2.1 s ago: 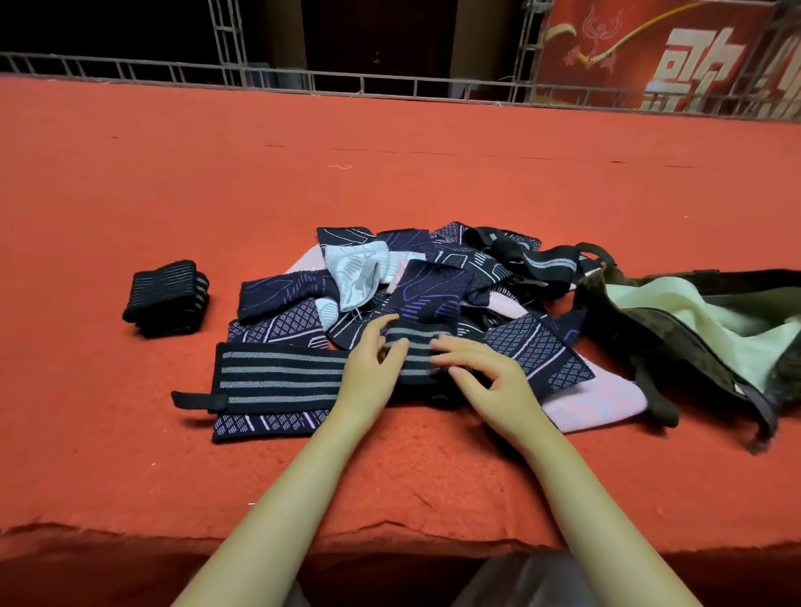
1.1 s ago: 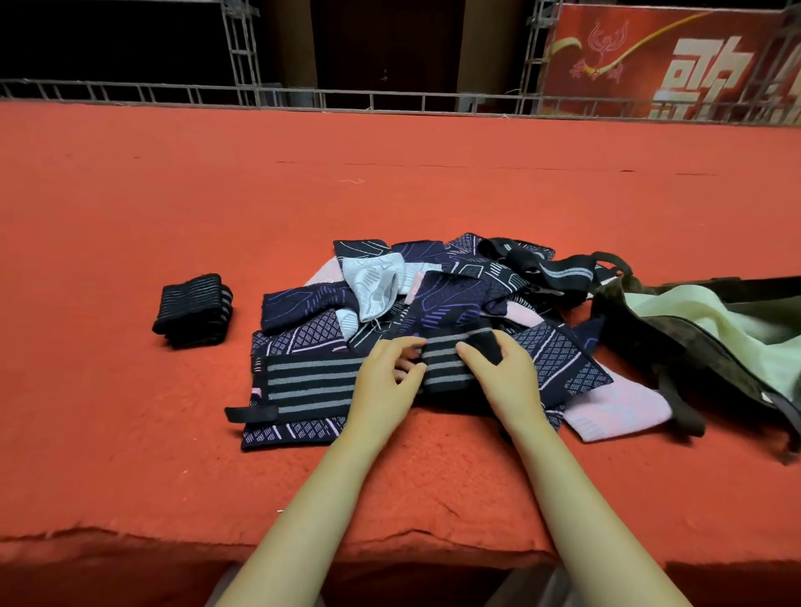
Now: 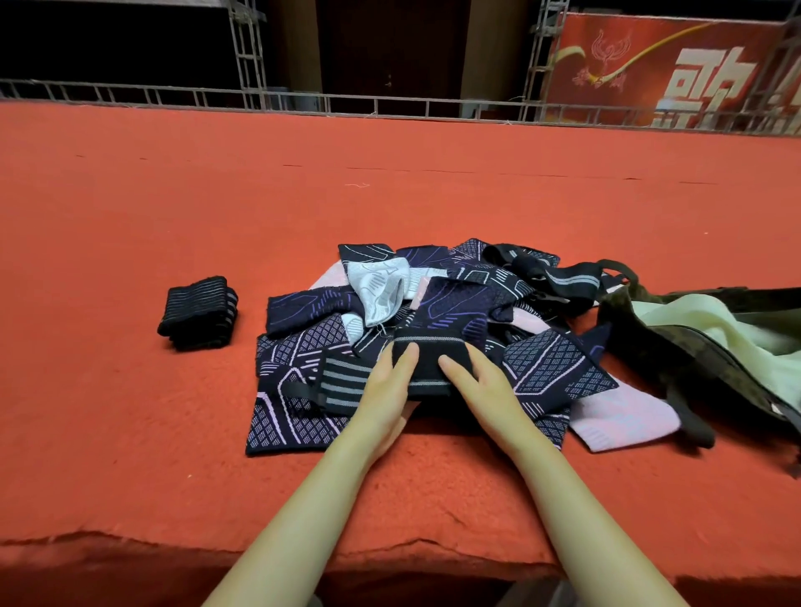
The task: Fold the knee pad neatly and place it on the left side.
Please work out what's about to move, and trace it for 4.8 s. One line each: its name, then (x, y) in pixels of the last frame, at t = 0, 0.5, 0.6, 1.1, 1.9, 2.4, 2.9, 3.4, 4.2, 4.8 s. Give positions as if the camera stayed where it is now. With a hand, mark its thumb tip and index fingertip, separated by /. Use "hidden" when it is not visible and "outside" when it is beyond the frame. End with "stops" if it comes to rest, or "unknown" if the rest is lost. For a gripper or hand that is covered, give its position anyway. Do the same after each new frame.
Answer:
black wrap with four grey stripes: (419, 370) (428, 372) (432, 372) (431, 368) (432, 370) (439, 366) (436, 386) (386, 375) (196, 268) (206, 287)
left hand: (418, 348)/(429, 336) (427, 353)/(417, 352) (433, 354)/(415, 348) (388, 358)/(364, 331) (415, 348)/(439, 341) (435, 364)/(433, 342) (408, 357)/(425, 343) (360, 345)/(381, 338) (174, 258)/(154, 231) (182, 287)/(179, 265)
right hand: (436, 359)/(431, 345) (447, 365)/(439, 349) (450, 363)/(444, 347) (471, 352)/(471, 337) (452, 352)/(440, 324) (442, 358)/(460, 323) (449, 355)/(450, 350) (376, 410)/(398, 324) (221, 266)/(232, 254) (224, 280)/(238, 292)

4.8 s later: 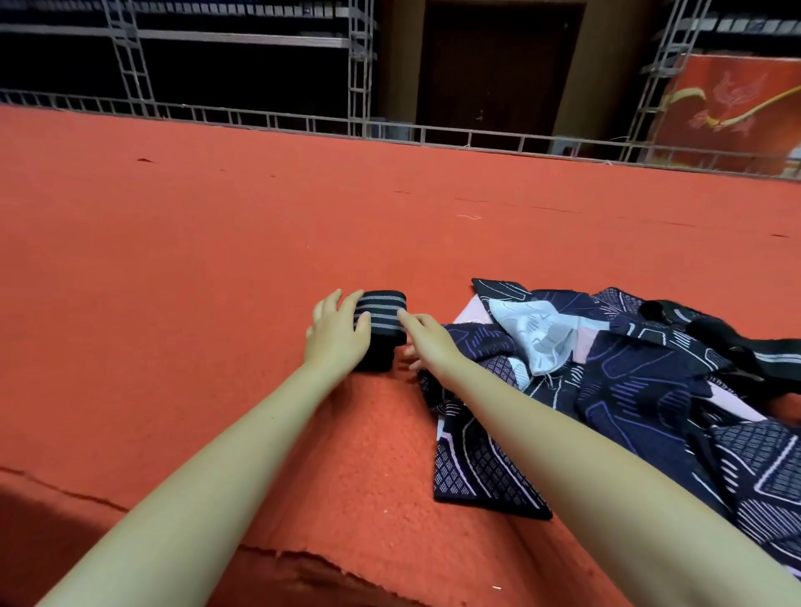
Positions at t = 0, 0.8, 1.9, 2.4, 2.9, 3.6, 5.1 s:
black wrap with double grey stripe: (732, 345) (732, 345) (740, 309) (743, 208) (547, 396) (512, 423) (526, 431)
pale pink knee sleeve: (733, 403) (733, 403) (733, 403) outside (785, 455) (760, 457) (755, 457)
left hand: (362, 311)/(357, 289) (609, 387)/(618, 372) (615, 393)/(616, 383) (593, 380)/(618, 380) (484, 354)/(486, 348) (675, 503)/(630, 439) (674, 503)/(666, 474)
right hand: (400, 310)/(401, 321) (729, 400)/(704, 394) (770, 284)/(755, 280) outside (623, 399)/(609, 390) (653, 437)/(637, 421) (653, 427)/(638, 420)

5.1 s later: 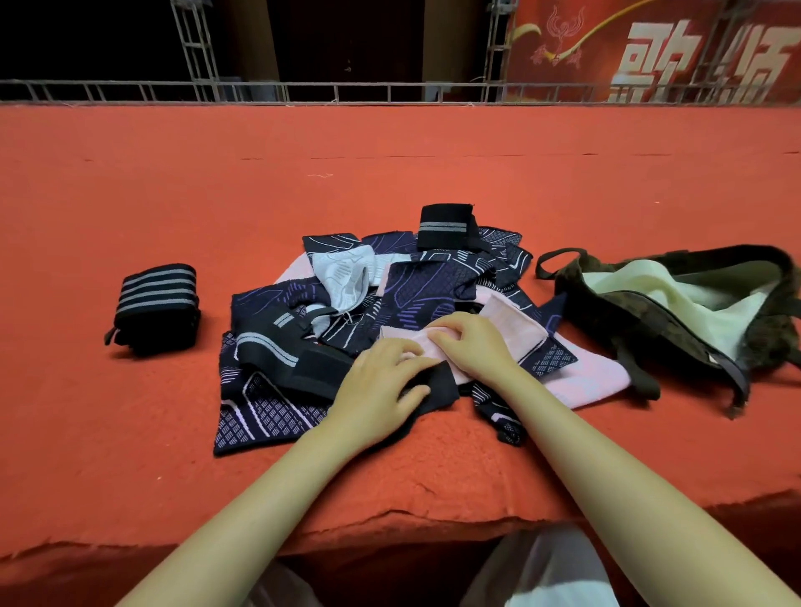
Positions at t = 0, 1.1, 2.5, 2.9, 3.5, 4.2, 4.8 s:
black wrap with double grey stripe: (323, 365) (306, 362) (330, 375) (360, 359) (415, 327) (391, 355) (338, 368)
pale pink knee sleeve: (482, 335) (471, 324) (494, 291) stops
left hand: (428, 389)/(430, 368) (314, 341)/(322, 352) (302, 336)/(322, 322) (379, 365)/(375, 339) (326, 339)/(326, 333) (326, 347)/(323, 330) (435, 328)/(431, 319)
right hand: (432, 333)/(424, 331) (459, 301)/(450, 309) (346, 384)/(351, 376) (417, 317)/(417, 307) (541, 294)/(541, 298) (528, 305)/(546, 297) (459, 325)/(447, 320)

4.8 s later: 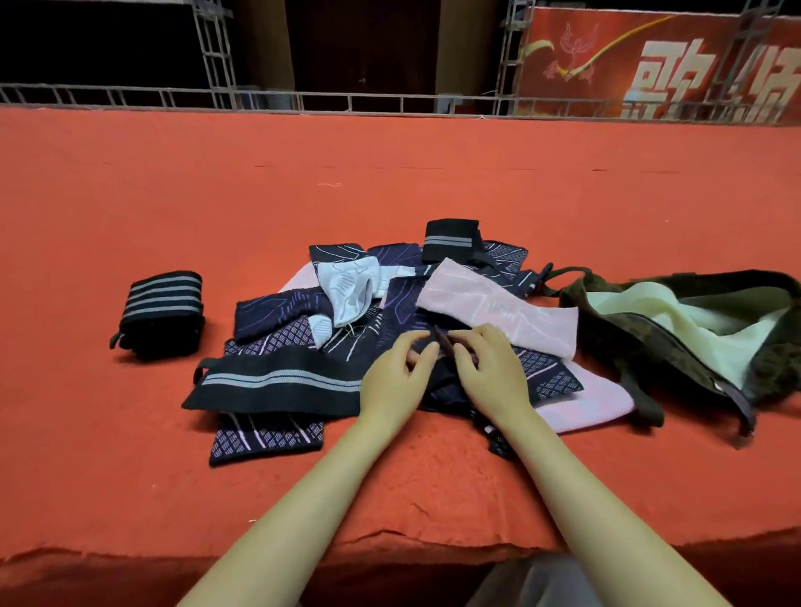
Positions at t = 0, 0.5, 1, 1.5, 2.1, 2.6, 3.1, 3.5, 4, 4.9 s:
black wrap with double grey stripe: (335, 380) (330, 384) (332, 384) (352, 383) (357, 376) (370, 376) (356, 365) (366, 359) (366, 353) (382, 344)
left hand: (434, 344)/(430, 334) (423, 343)/(424, 325) (428, 366)/(425, 367) (443, 382)/(455, 363) (381, 329)/(422, 343) (419, 355)/(427, 339) (387, 348)/(388, 326) (386, 347)/(391, 333) (341, 322)/(375, 320) (379, 338)/(368, 298)
right hand: (459, 342)/(447, 336) (436, 352)/(443, 347) (464, 355)/(473, 335) (481, 337)/(500, 329) (440, 360)/(423, 357) (425, 348)/(422, 353) (415, 335)/(412, 330) (427, 311)/(411, 330) (395, 351)/(388, 341) (398, 340)/(394, 322)

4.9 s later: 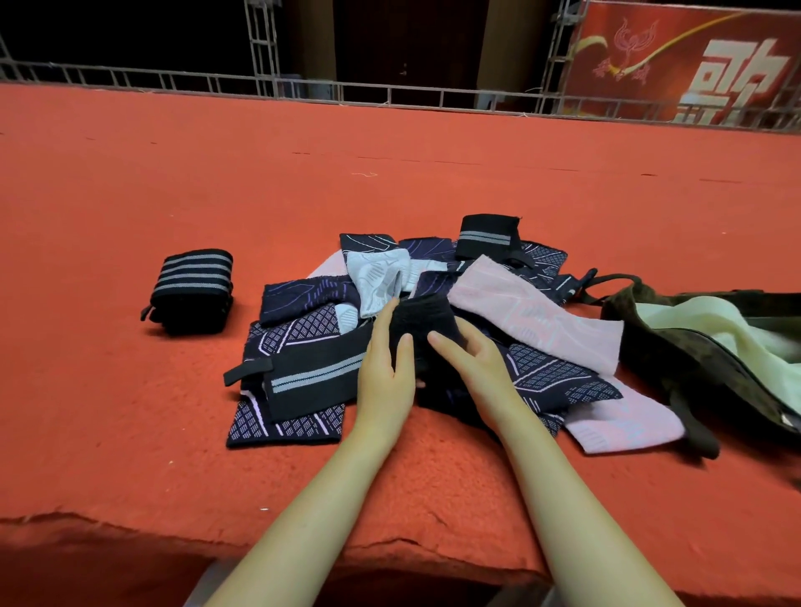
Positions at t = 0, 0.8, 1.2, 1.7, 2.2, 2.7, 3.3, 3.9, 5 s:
black wrap with double grey stripe: (411, 340) (464, 321) (447, 325) (427, 339) (423, 330) (421, 336) (429, 334) (449, 343) (427, 348)
left hand: (407, 334)/(400, 291) (442, 349)/(454, 367) (410, 335)/(390, 303) (392, 339)/(393, 308) (412, 321)/(413, 296) (402, 328)/(403, 303) (424, 335)/(409, 300) (397, 326)/(395, 291) (413, 339)/(401, 315)
right hand: (428, 337)/(424, 318) (484, 317)/(503, 293) (464, 322)/(481, 293) (450, 336)/(475, 290) (437, 327)/(435, 295) (422, 342)/(432, 302) (434, 330)/(460, 308) (444, 328)/(445, 320) (440, 336)/(439, 326)

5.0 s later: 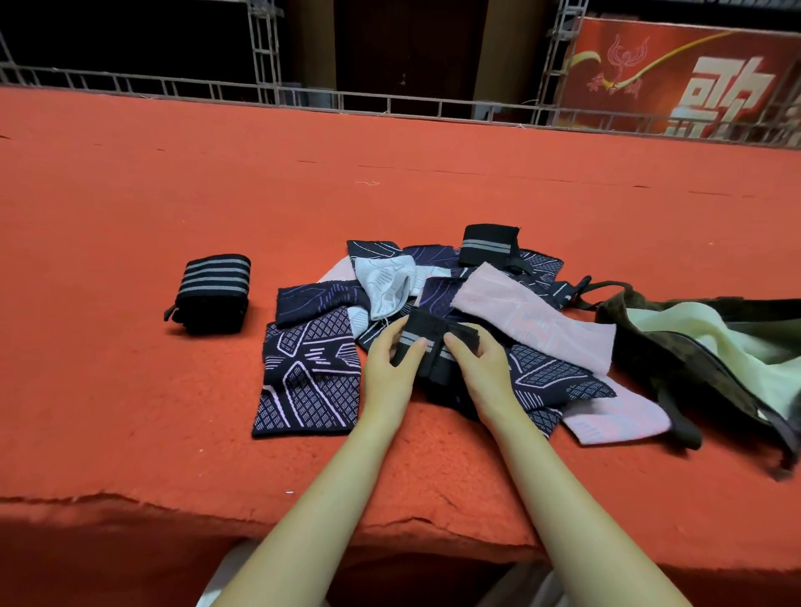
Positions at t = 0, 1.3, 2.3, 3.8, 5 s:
black wrap with double grey stripe: (434, 349) (215, 347) (200, 350) stops
black wrap with double grey stripe: (489, 247) (489, 247) (481, 246) (501, 228) (462, 404)
left hand: (423, 340)/(411, 318) (204, 327)/(197, 297) (427, 292)/(426, 279) (463, 247)/(473, 230) (422, 324)/(415, 316)
right hand: (447, 337)/(446, 328) (287, 306)/(283, 286) (481, 236)/(507, 204) (574, 129)/(555, 126) (449, 327)/(481, 287)

